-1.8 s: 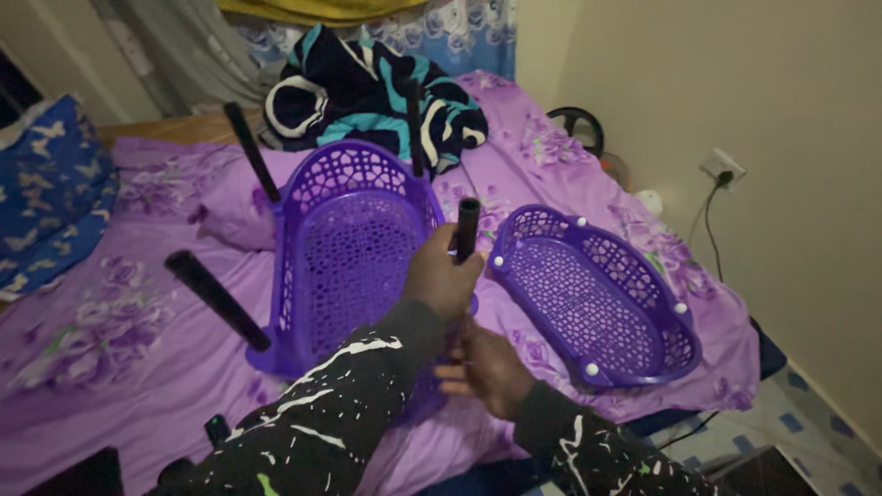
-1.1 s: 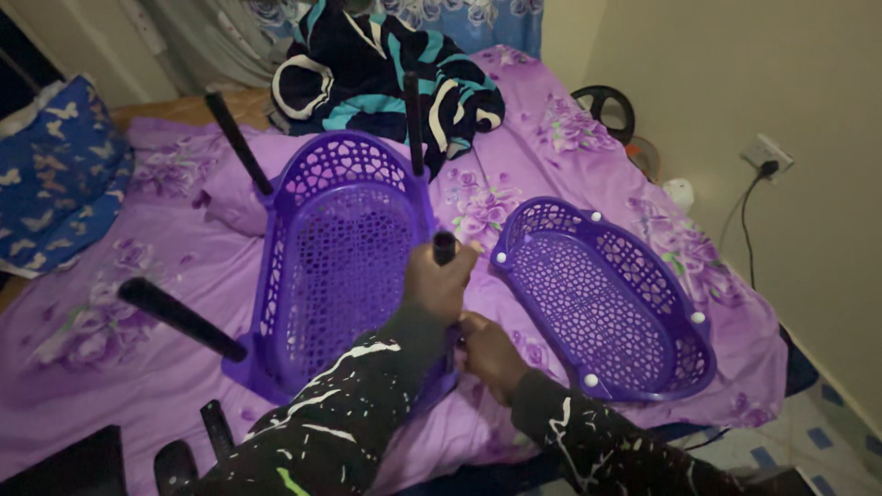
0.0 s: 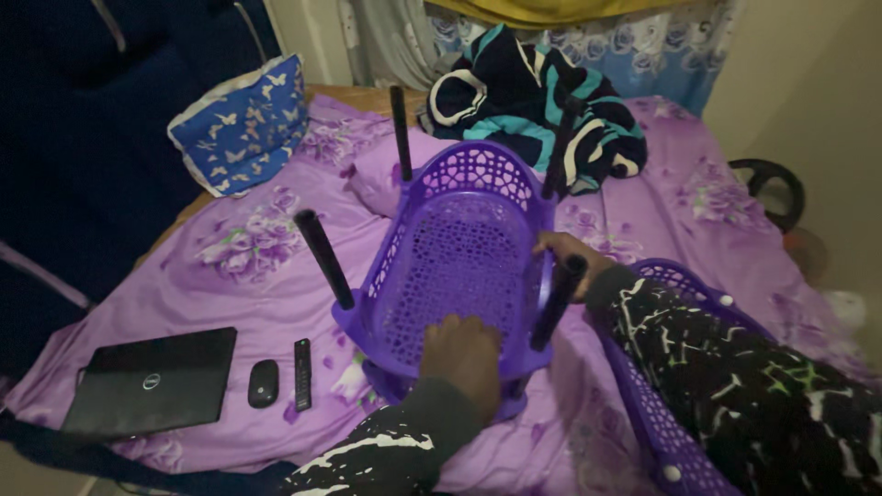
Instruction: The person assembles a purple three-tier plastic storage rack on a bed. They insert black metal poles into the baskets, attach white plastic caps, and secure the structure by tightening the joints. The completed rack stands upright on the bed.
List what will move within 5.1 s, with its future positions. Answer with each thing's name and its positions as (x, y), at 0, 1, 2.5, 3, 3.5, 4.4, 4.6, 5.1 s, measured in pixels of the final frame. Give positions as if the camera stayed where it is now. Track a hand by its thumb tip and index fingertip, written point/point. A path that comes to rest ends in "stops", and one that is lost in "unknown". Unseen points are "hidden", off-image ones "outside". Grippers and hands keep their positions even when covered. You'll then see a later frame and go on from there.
purple tiered rack with black poles: (452, 276) (474, 267) (465, 258) (474, 317) stops
purple basket with white caps: (668, 372) (668, 372) (668, 372) (742, 352) (740, 366) (859, 409) outside hidden
left hand: (496, 371)/(491, 347) (533, 312)/(539, 315) (693, 233)/(672, 254) (648, 253)/(618, 214) (652, 332)/(645, 304) (733, 420)/(717, 437) (727, 425)/(717, 416) (797, 368)/(794, 363)
right hand: (556, 299)/(530, 264) (477, 310)/(473, 294) (634, 323)/(632, 314) (772, 421)/(760, 426) (765, 446)/(748, 450) (726, 443)/(704, 441) (734, 443)/(717, 445) outside

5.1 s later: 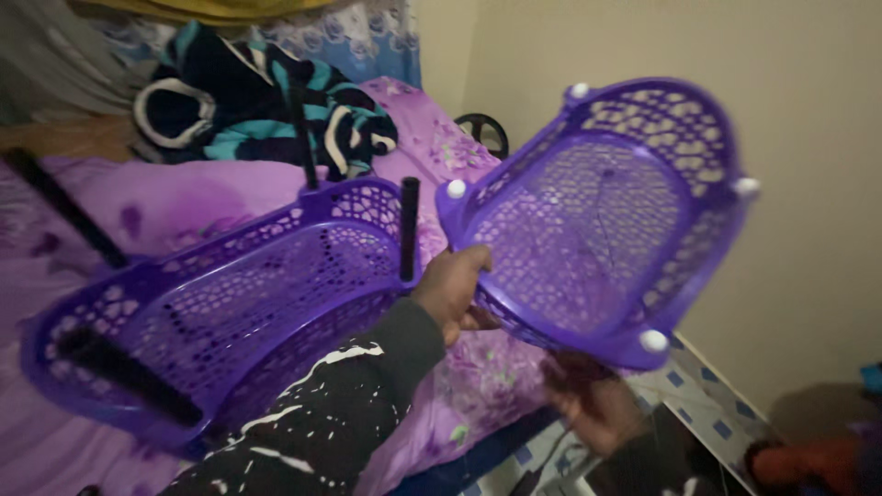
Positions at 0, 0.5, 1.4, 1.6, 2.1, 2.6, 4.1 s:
purple basket with white caps: (599, 227) (557, 166) outside outside outside outside (37, 189)
left hand: (490, 257)/(493, 254) (331, 168)/(361, 193) outside outside outside outside (332, 216)/(321, 200)
right hand: (576, 353)/(559, 344) (720, 215)/(616, 177) (205, 69)/(185, 65) (48, 46)/(65, 60) (13, 118)/(64, 116) (266, 171)/(281, 172) (372, 199)/(361, 178)

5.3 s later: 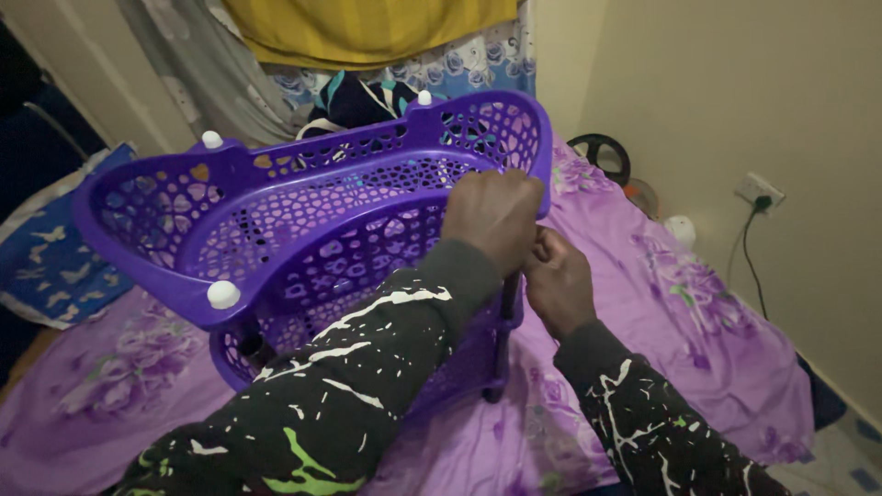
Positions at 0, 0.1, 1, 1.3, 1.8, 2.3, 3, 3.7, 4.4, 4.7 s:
purple tiered rack with black poles: (448, 365) (448, 365) (448, 365) (448, 365) (448, 365) (448, 365) (448, 365) (448, 365) (378, 366) (341, 370)
purple basket with white caps: (324, 214) (324, 209) (298, 234) (283, 240) (300, 227) (309, 229) (335, 243) (347, 219) (384, 218) (382, 202)
left hand: (528, 221)/(523, 209) (528, 220)/(524, 209) (252, 360)/(200, 357) (256, 358)/(239, 337) (257, 354)/(258, 336) (270, 347)/(263, 332) (285, 366)/(275, 334) (281, 380)/(292, 379) (322, 393)/(340, 397) (260, 352)/(237, 371)
right hand: (515, 249)/(512, 232) (516, 248)/(513, 232) (281, 360)/(296, 346) (197, 369)/(189, 321) (217, 346)/(178, 292) (238, 345)/(192, 296) (268, 361)/(205, 334) (382, 379)/(396, 393) (370, 388)/(343, 398) (390, 380)/(368, 380)

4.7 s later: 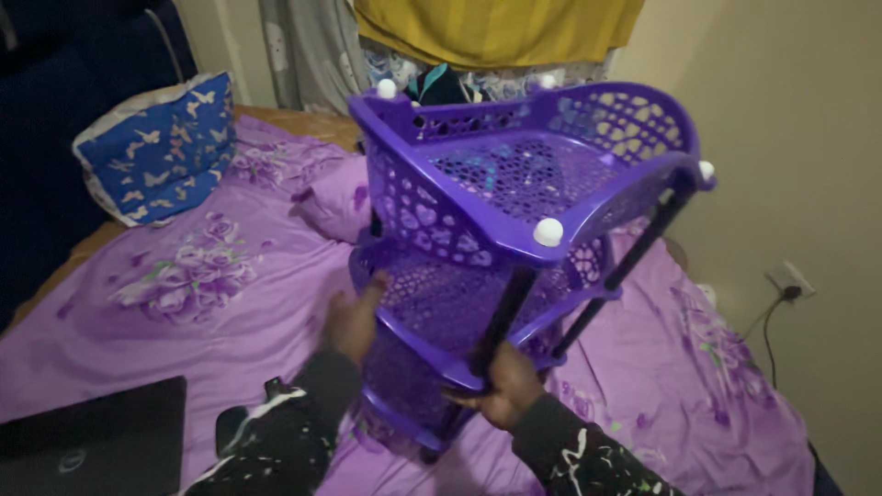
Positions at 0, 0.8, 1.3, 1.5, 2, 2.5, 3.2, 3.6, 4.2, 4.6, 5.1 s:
purple tiered rack with black poles: (462, 310) (492, 341) (501, 367) (501, 364) (491, 324) (452, 301) (456, 282) (457, 277) (452, 275) (467, 293) (467, 293)
purple basket with white caps: (524, 172) (534, 191) (543, 220) (540, 209) (539, 171) (503, 161) (498, 164) (511, 161) (508, 164) (524, 171) (524, 171)
left hand: (383, 278)/(342, 294) (433, 316)/(432, 303) (434, 335)/(435, 326) (437, 327)/(439, 320) (469, 307)/(458, 313) (512, 271)/(504, 260) (547, 276)/(530, 253) (553, 284)/(533, 271) (553, 288)/(533, 276) (533, 293)/(504, 295) (370, 110)/(368, 125)
right hand: (483, 336)/(461, 332) (579, 338)/(562, 337) (564, 444)/(553, 443) (541, 413)/(511, 415) (577, 354)/(571, 359) (577, 310)/(568, 315) (611, 196)/(603, 177) (565, 230)/(564, 224) (559, 245)/(564, 239) (679, 186)/(669, 192) (690, 232)/(668, 243)

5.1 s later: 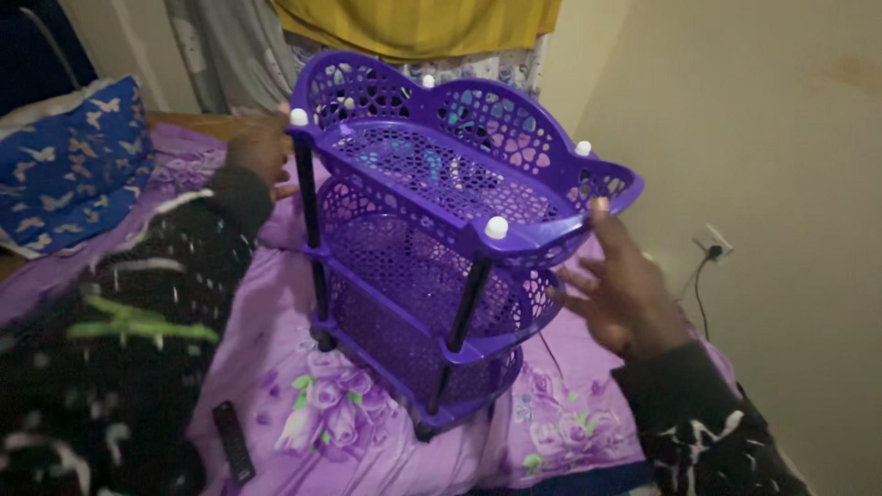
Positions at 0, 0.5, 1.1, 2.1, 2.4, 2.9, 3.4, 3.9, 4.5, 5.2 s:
purple tiered rack with black poles: (413, 289) (410, 292) (443, 286) (447, 311) (448, 315) (448, 312) (442, 308) (442, 308) (452, 275) (444, 293)
purple basket with white caps: (455, 165) (445, 170) (478, 148) (464, 180) (468, 189) (469, 186) (468, 180) (468, 180) (450, 112) (411, 160)
short black rack foot: (324, 339) (320, 347) (347, 387) (364, 410) (359, 418) (356, 415) (355, 415) (355, 415) (364, 424) (372, 445)
left hand: (292, 117)/(293, 134) (299, 114)/(305, 133) (318, 105)/(336, 136) (355, 184)/(364, 196) (363, 194)/(373, 216) (354, 189)/(375, 206) (325, 257)/(337, 254) (367, 356)/(366, 350) (371, 272)/(366, 275) (359, 294)/(342, 284)
right hand: (602, 208)/(589, 221) (560, 223)/(538, 229) (651, 157)/(603, 165) (616, 193)/(575, 203) (614, 209)/(581, 209) (621, 206)/(576, 217) (453, 216)/(449, 232) (537, 366)/(541, 355) (546, 263)/(544, 261) (527, 237)/(523, 246)

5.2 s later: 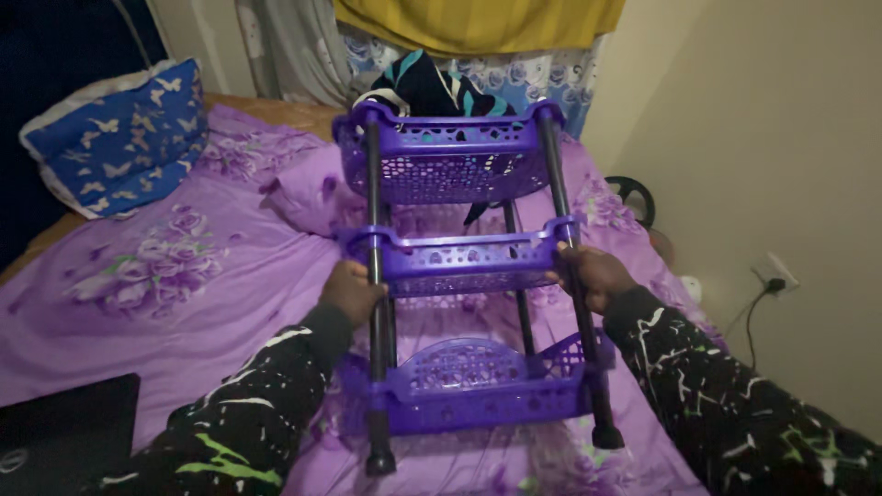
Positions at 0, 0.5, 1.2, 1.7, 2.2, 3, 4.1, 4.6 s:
purple tiered rack with black poles: (469, 296) (463, 280) (477, 275) (519, 252) (517, 258) (531, 219) (499, 235) (487, 220)
purple basket with white caps: (448, 154) (448, 168) (456, 156) (433, 148) (392, 231) (369, 255) hidden hidden
short black rack foot: (379, 448) (391, 400) (405, 379) (431, 336) (484, 342) (462, 230) (503, 139) (625, 219)
left hand: (383, 287)/(367, 275) (406, 309)/(385, 303) (409, 296)/(400, 317) (416, 254)/(417, 271) (441, 288)/(472, 299) (430, 210)/(432, 217) (396, 190)/(410, 195) (357, 172)/(380, 183)
right hand: (564, 245)/(559, 254) (603, 303)/(596, 302) (626, 335)/(611, 336) (755, 181)/(707, 197) (602, 116)/(605, 88) (443, 245)/(460, 207) (544, 125)/(544, 102) (580, 223)/(593, 227)

